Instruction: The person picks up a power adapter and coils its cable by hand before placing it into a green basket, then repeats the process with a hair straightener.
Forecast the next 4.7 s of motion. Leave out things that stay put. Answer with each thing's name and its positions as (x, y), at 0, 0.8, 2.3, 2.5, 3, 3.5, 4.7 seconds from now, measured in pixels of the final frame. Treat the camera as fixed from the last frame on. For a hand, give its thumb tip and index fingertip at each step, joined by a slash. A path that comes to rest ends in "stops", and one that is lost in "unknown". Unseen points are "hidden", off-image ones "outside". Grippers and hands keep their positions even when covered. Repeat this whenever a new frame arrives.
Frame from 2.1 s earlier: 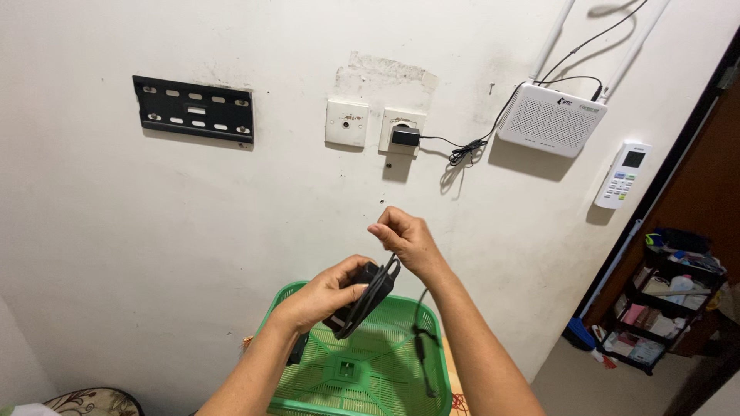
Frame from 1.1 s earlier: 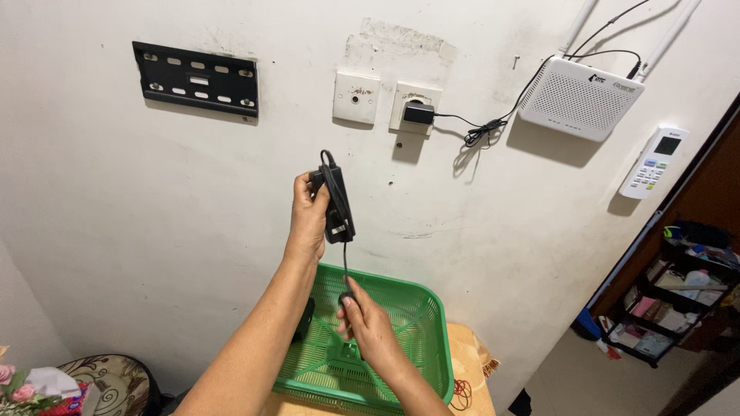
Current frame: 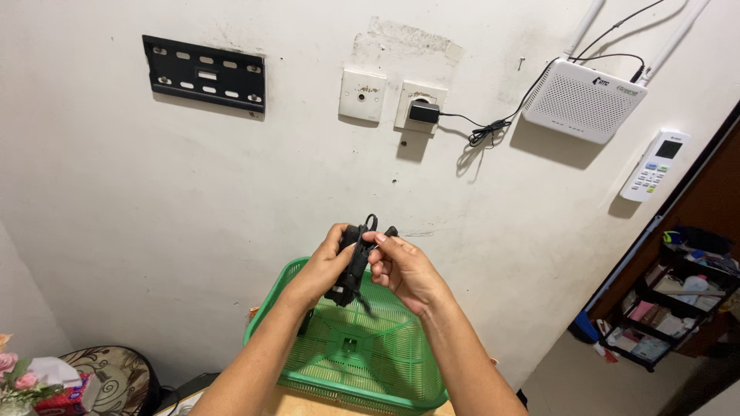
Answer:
black power adapter with cable: (350, 268) (341, 282) (327, 297) (327, 300) (333, 307) (331, 302) (339, 303)
left hand: (354, 244)/(358, 234) (347, 253)/(347, 250) (330, 253)/(357, 256) (329, 254)/(360, 256) (345, 268)/(358, 271) (351, 280)/(350, 270) (361, 286)/(354, 266)
right hand: (380, 235)/(365, 240) (369, 244)/(371, 227) (360, 252)/(352, 245) (360, 253)/(355, 248) (359, 260)/(356, 257) (357, 258)/(352, 255) (362, 252)/(356, 246)

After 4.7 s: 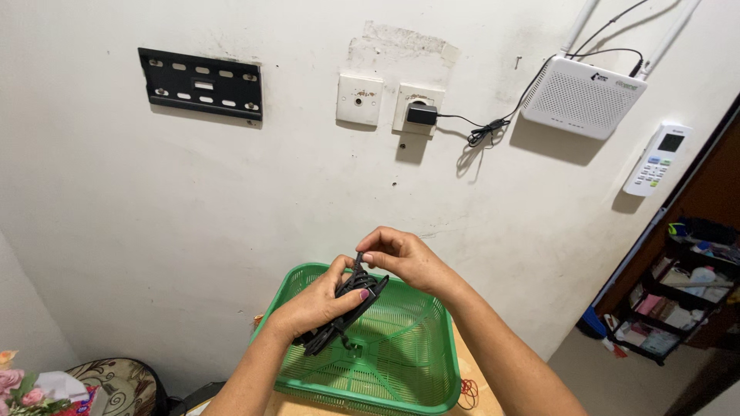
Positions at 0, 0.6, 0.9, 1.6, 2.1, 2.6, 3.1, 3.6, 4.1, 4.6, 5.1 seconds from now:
black power adapter with cable: (345, 310) (344, 308) (344, 308) (346, 319) (346, 316) (345, 318) (345, 311) (346, 313) (358, 303) (350, 282) (332, 274)
left hand: (366, 293)/(358, 272) (364, 288)/(356, 251) (365, 287)/(359, 245) (366, 294)/(362, 253) (367, 297)/(360, 254) (371, 302)/(360, 253) (369, 297)/(363, 260) (369, 297)/(367, 269) (369, 282)/(369, 259) (347, 252)/(342, 240) (328, 249)/(319, 238)
right hand: (366, 258)/(360, 252) (364, 260)/(361, 257) (366, 261)/(364, 261) (372, 280)/(365, 272) (374, 278)/(367, 269) (377, 283)/(367, 272) (380, 279)/(371, 269) (382, 281)/(374, 274) (382, 261)/(375, 264) (372, 244)/(359, 247) (348, 288)/(349, 288)

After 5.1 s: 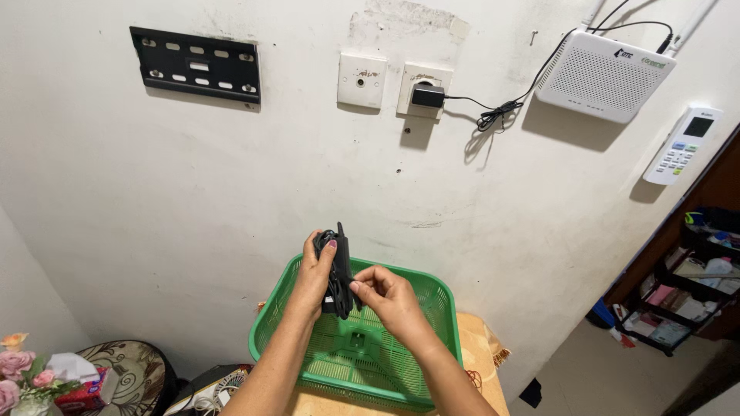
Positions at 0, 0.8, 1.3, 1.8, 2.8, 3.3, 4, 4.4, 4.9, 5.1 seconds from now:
black power adapter with cable: (336, 273) (334, 260) (334, 259) (337, 266) (339, 306) (331, 301) (329, 321) stops
black power adapter with bundled cable: hidden hidden hidden hidden (313, 303) (314, 298) (311, 319) stops
left hand: (332, 243)/(323, 231) (327, 239)/(311, 225) (328, 241)/(309, 228) (327, 241)/(314, 228) (303, 282)/(301, 278) (311, 288)/(316, 289) (287, 276)/(283, 265) outside outside outside
right hand: (353, 287)/(354, 287) (357, 275)/(359, 272) (347, 286)/(348, 278) (346, 292)/(370, 255) (336, 302)/(339, 301) (323, 294)/(343, 295) (324, 276)/(340, 272) (235, 232)/(218, 199) outside outside

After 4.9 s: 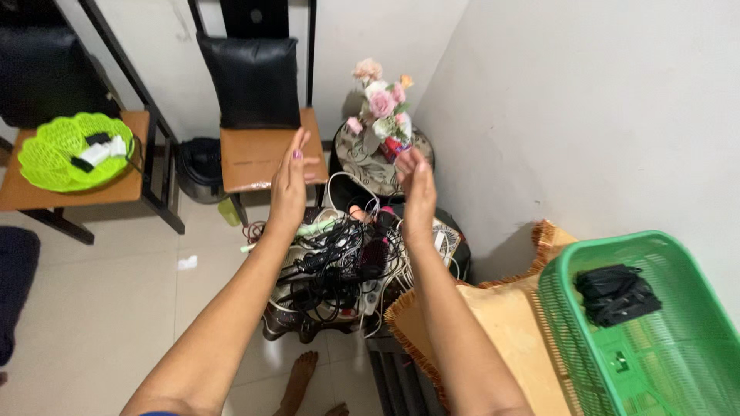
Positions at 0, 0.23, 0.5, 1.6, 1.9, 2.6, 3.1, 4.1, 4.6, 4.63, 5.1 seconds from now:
black hair straightener: (312, 266) (312, 266) (312, 266) (323, 245) (312, 242) (331, 195) (368, 201) outside outside outside hidden
left hand: (296, 151)/(299, 128) (278, 199)/(281, 182) (292, 228)/(291, 218) (336, 249)/(322, 241) (322, 221)/(322, 231) (346, 196)/(341, 189) (361, 200)/(380, 199) outside outside outside unknown
right hand: (425, 166)/(413, 151) (381, 203)/(374, 194) (371, 221)/(365, 215) (345, 239)/(350, 231) (357, 233)/(364, 225) (357, 181)/(364, 177) (436, 204)/(432, 199) unknown

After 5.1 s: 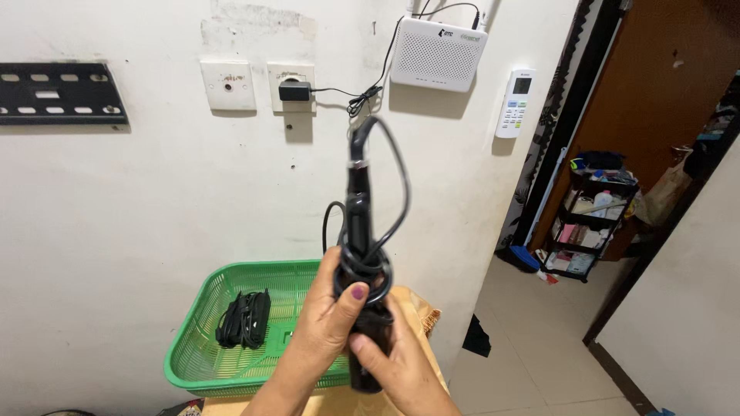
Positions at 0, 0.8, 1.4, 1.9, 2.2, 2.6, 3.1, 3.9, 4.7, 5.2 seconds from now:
black hair straightener: (362, 277) (416, 213) (436, 216) (343, 259) (358, 284) (390, 241) (379, 245) (296, 217) (224, 251) (173, 233)
left hand: (366, 285)/(366, 257) (261, 188)/(267, 210) (282, 229)/(282, 248) (329, 276)/(320, 246) (285, 243)/(285, 242) (278, 250)/(283, 253) (263, 255)/(264, 256) (206, 266)/(207, 263) (235, 206)/(226, 190) (159, 168)/(177, 172)
right hand: (357, 338)/(368, 284) (409, 274)/(422, 218) (435, 279)/(430, 235) (350, 284)/(363, 255) (366, 304)/(377, 270) (393, 274)/(402, 261) (380, 277)/(376, 247) (298, 240)/(286, 226) (251, 213)/(248, 217) (244, 224)/(231, 229)

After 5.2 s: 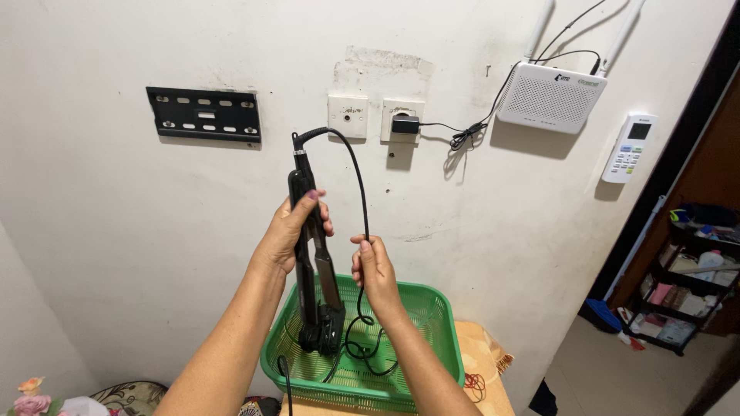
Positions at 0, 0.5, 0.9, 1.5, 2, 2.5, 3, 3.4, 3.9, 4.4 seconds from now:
black hair straightener: (311, 245) (316, 247) (290, 236) (290, 227) (310, 239) (313, 246) (293, 228) (286, 245) (255, 255) (268, 258)
left hand: (314, 191)/(321, 194) (327, 200)/(327, 200) (304, 190)/(303, 188) (302, 181)/(305, 179) (323, 192)/(331, 195) (321, 200)/(332, 192) (294, 177)/(299, 174) (297, 195)/(303, 194) (271, 207)/(273, 207) (278, 209)/(283, 207)
right hand: (365, 245)/(351, 248) (342, 264)/(335, 261) (350, 289)/(352, 296) (350, 293)/(347, 294) (337, 239)/(318, 252) (337, 252)/(327, 266) (341, 269)/(331, 272) (343, 268)/(338, 273) (358, 290)/(358, 293) (348, 286)/(345, 281)

